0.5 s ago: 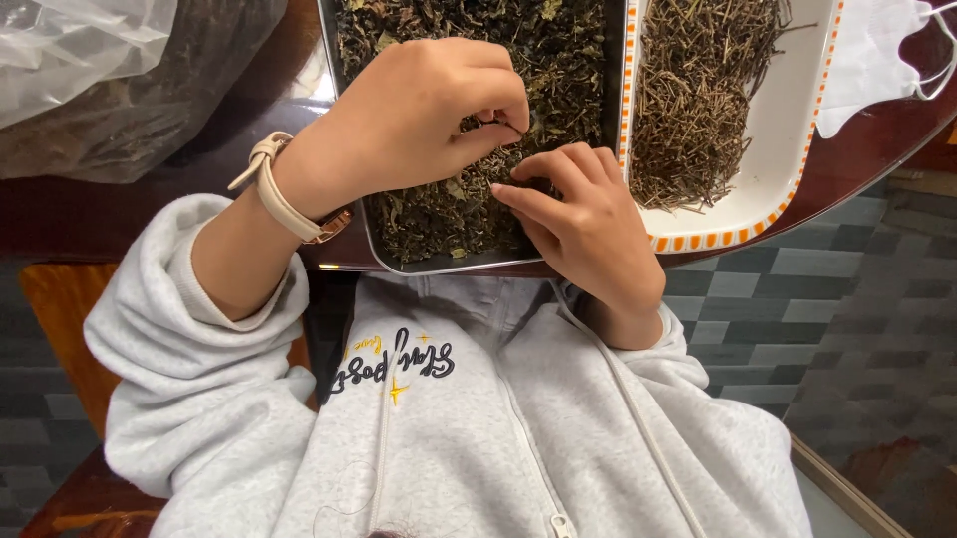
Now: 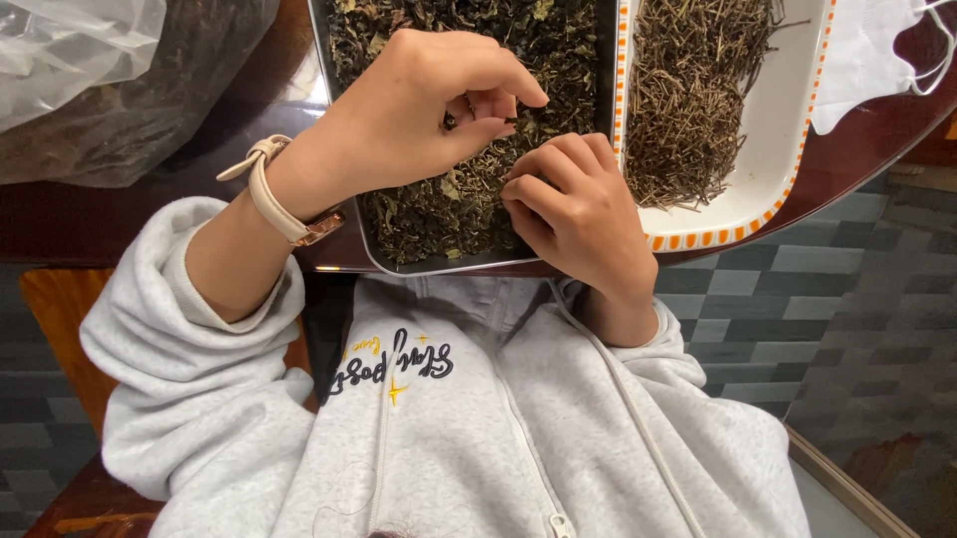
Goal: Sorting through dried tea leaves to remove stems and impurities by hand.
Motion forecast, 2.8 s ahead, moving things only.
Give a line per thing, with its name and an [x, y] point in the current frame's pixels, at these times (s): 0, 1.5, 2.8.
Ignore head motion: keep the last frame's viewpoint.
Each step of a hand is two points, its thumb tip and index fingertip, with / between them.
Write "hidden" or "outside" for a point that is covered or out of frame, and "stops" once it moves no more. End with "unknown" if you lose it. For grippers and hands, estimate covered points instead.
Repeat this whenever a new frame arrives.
left hand: [497, 121]/[536, 101] [523, 156]/[513, 166] [471, 171]/[460, 163]
right hand: [506, 184]/[513, 196] [545, 161]/[550, 146] [705, 121]/[751, 90]

